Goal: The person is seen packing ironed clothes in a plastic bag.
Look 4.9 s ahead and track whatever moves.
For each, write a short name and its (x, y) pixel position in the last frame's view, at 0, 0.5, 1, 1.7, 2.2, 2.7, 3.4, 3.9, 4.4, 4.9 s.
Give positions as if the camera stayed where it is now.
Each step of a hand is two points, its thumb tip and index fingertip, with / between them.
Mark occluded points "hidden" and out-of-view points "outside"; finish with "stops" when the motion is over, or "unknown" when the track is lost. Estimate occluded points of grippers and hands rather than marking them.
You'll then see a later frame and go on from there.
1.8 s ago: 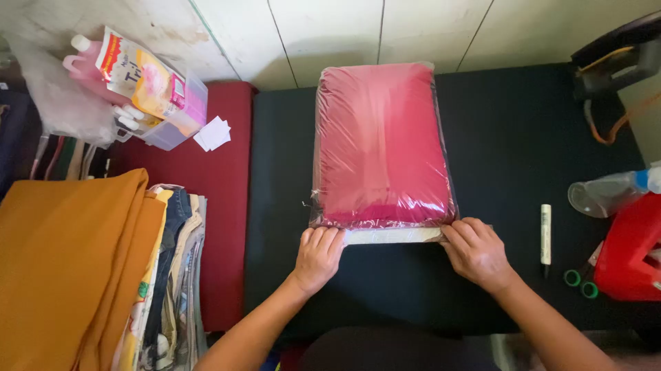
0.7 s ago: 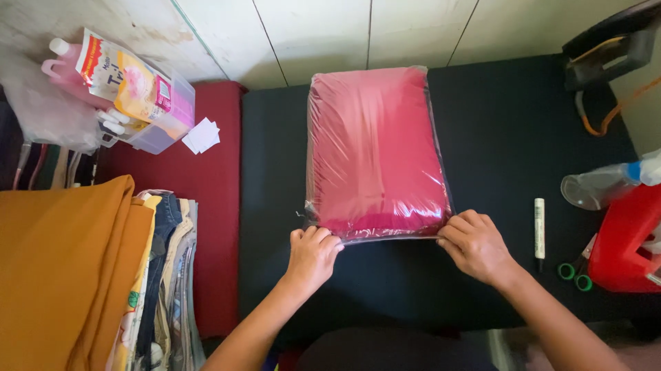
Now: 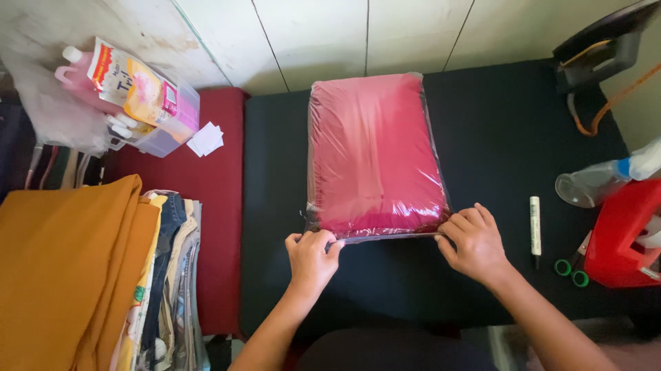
left hand: (340, 243)/(333, 244) (347, 245)/(336, 247) (371, 252)/(367, 208) (378, 240)/(380, 193) (378, 243)/(382, 193) (376, 238)/(379, 188) (375, 230)/(379, 181) stops
right hand: (439, 236)/(443, 231) (440, 230)/(450, 226) (442, 230)/(450, 221) (448, 232)/(460, 221) (461, 225)/(466, 223) (460, 224)/(465, 200) outside/(642, 253) (658, 251)/(647, 247) outside (654, 279)/(654, 267)

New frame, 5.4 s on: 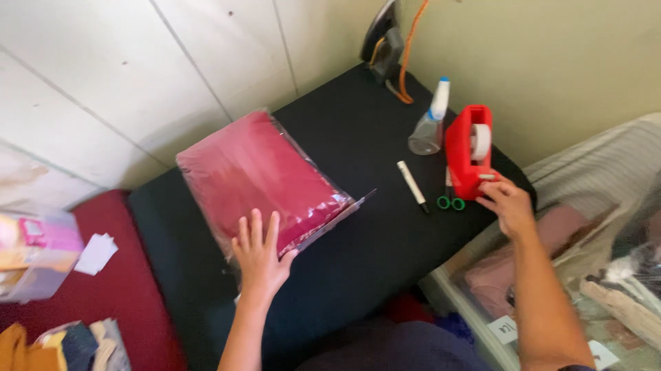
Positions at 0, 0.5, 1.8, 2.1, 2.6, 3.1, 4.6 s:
right hand: (489, 186)/(485, 190) (437, 211)/(435, 205) (311, 240)/(318, 234) (307, 241)/(315, 236) (305, 236)/(315, 232) (308, 241)/(323, 234) (306, 247)/(290, 209)

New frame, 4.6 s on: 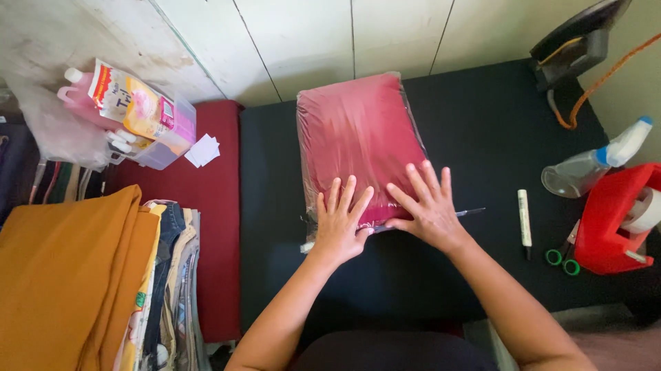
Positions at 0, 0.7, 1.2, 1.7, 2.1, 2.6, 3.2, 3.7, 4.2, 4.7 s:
right hand: (387, 229)/(390, 187) (386, 238)/(391, 194) (384, 229)/(388, 181) (551, 211)/(577, 190) outside/(639, 254) (639, 249)/(630, 247) (642, 263)/(656, 252) (632, 266)/(634, 262) (604, 280)/(608, 287) (427, 223)/(429, 196)

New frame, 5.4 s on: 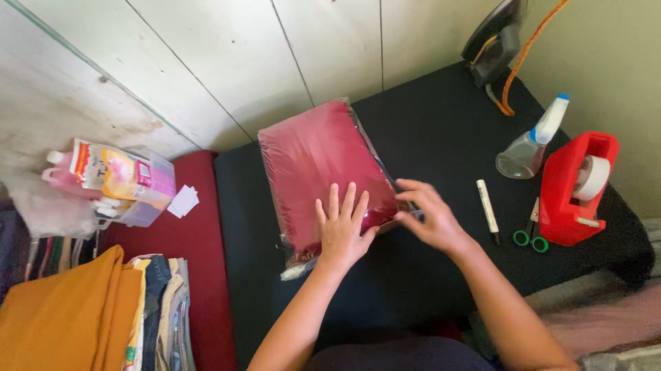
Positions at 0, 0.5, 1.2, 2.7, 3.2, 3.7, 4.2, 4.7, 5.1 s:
right hand: (397, 221)/(397, 199) (397, 232)/(400, 220) (395, 222)/(405, 215) (397, 223)/(415, 208) (396, 218)/(399, 177) (389, 234)/(385, 197) (394, 233)/(398, 191) (398, 219)/(398, 173) (393, 221)/(392, 181)

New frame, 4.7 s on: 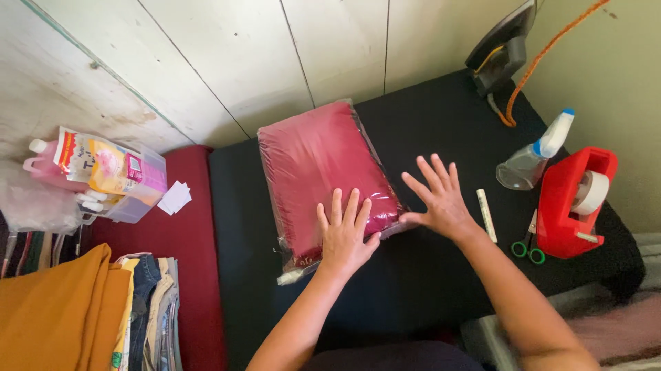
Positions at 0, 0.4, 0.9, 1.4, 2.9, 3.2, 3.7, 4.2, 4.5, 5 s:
clear plastic bag of folded red clothes: (324, 180) (324, 180) (325, 183) (323, 179) (334, 169) stops
left hand: (376, 237)/(367, 200) (376, 237)/(367, 200) (377, 237)/(368, 200) (325, 267)/(305, 228) (342, 246)/(328, 219) (341, 247)/(327, 219) (341, 246)/(327, 218) (342, 245)/(327, 219) (343, 248)/(328, 221) (343, 251)/(327, 223)
right hand: (401, 223)/(402, 177) (395, 225)/(397, 185) (389, 239)/(386, 202) (394, 223)/(391, 191) (594, 214)/(588, 214) (603, 221)/(602, 212) (590, 232)/(588, 229) (592, 233)/(593, 227) (589, 238)/(590, 235) (556, 245)/(562, 239)

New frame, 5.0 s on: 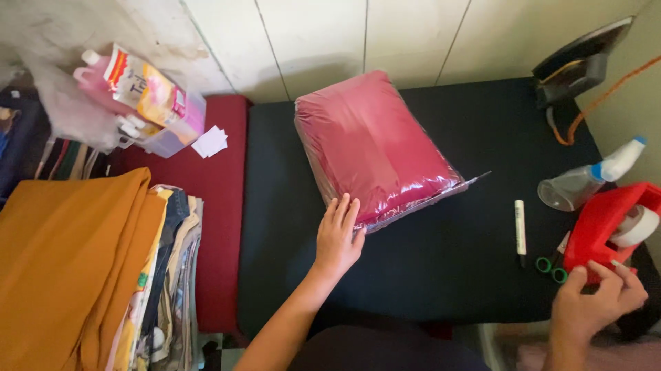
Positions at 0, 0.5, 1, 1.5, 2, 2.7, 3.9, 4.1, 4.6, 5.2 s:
right hand: (585, 272)/(595, 268) (390, 236)/(389, 222) (379, 226)/(388, 216) (374, 221)/(387, 214) (374, 218)/(388, 213) (372, 226)/(391, 221) (365, 222)/(376, 185) (374, 222)/(386, 187) (371, 233)/(381, 195) (373, 228)/(385, 188)

